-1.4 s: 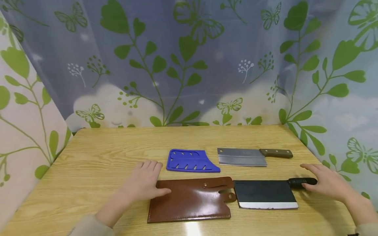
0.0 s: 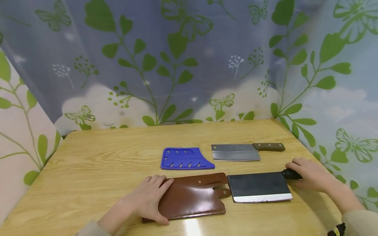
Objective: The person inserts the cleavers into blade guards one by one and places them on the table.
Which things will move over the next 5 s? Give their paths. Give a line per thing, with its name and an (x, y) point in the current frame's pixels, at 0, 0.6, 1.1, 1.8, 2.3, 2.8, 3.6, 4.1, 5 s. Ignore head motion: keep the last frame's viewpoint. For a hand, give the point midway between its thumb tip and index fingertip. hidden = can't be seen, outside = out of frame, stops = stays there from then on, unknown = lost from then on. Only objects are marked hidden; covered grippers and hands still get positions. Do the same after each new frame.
brown leather sheath: (187, 196) (182, 194) (176, 185) (171, 181) (172, 181) (177, 179) (183, 184) stops
black cleaver with black handle: (262, 186) (262, 181) (254, 173) (244, 170) (240, 168) (236, 172) (234, 173) (232, 166) (231, 165)
left hand: (172, 195) (168, 191) (161, 184) (155, 182) (157, 181) (161, 181) (166, 184) stops
right hand: (284, 172) (288, 164) (282, 162) (272, 160) (267, 158) (256, 161) (243, 162) (234, 162) (229, 161)

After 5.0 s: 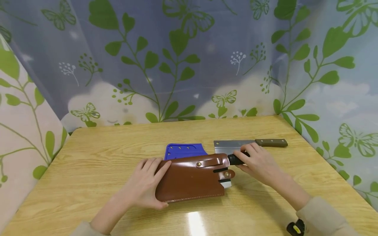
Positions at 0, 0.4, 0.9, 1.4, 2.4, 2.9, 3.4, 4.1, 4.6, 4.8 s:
brown leather sheath: (187, 178) (187, 178) (191, 177) (188, 179) (188, 177) (192, 176) (204, 179) (217, 190) stops
black cleaver with black handle: (233, 160) (232, 159) (235, 159) (235, 160) (237, 157) (238, 158) (249, 163) (259, 175) stops
left hand: (170, 179) (169, 179) (173, 179) (172, 180) (169, 179) (174, 178) (185, 179) (200, 188) (204, 187) (204, 186)
right hand: (231, 157) (232, 156) (230, 156) (233, 156) (234, 156) (230, 156) (241, 161) (252, 173) (255, 173) (255, 173)

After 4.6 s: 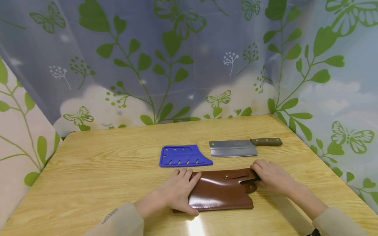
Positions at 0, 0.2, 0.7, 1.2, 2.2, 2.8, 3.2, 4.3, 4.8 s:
blue plastic blade guard: (182, 156) (182, 156) (182, 156) (182, 156) (183, 157) (182, 159) (179, 157) (165, 162) (165, 165)
silver cleaver with wooden handle: (240, 147) (240, 147) (240, 147) (240, 147) (236, 147) (235, 149) (236, 147) (214, 144) (209, 144)
left hand: (199, 188) (199, 188) (187, 171) (173, 155) (179, 156) (178, 156) (173, 155) (162, 162) (162, 165)
right hand: (250, 173) (250, 173) (256, 165) (265, 146) (262, 146) (265, 148) (268, 145) (257, 142) (252, 143)

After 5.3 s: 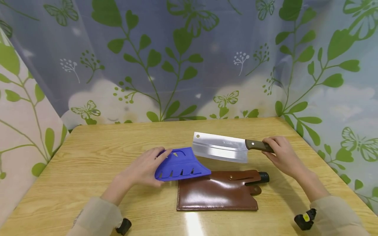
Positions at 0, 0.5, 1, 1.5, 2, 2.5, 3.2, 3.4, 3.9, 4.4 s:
silver cleaver with wooden handle: (227, 147) (226, 147) (228, 149) (230, 154) (232, 157) (228, 157) (227, 158) (228, 158) (230, 162) (230, 163)
right hand: (260, 146) (259, 145) (261, 145) (264, 148) (265, 149) (261, 150) (261, 149) (261, 150) (264, 152) (264, 152)

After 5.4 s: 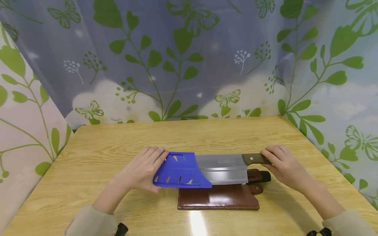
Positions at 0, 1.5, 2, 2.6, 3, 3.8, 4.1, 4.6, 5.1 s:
blue plastic blade guard: (180, 170) (174, 171) (173, 174) (178, 176) (181, 175) (185, 173) (185, 172) (190, 170) (201, 157)
silver cleaver with wooden handle: (226, 167) (217, 169) (216, 169) (213, 171) (211, 170) (209, 165) (207, 163) (211, 161) (221, 150)
left hand: (166, 167) (164, 168) (162, 170) (167, 172) (169, 171) (173, 170) (173, 169) (178, 166) (188, 155)
right hand: (258, 157) (252, 156) (250, 155) (244, 156) (238, 158) (228, 155) (224, 155) (228, 154) (236, 146)

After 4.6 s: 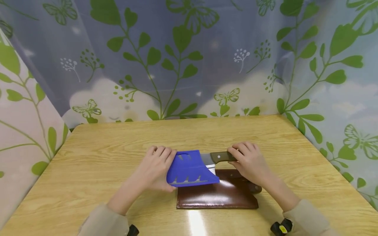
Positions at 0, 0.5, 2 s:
blue plastic blade guard: (190, 169) (200, 157) (206, 157)
silver cleaver with wooden handle: (210, 160) (221, 150) (226, 151)
left hand: (177, 166) (188, 154) (199, 153)
right hand: (227, 153) (236, 146) (238, 148)

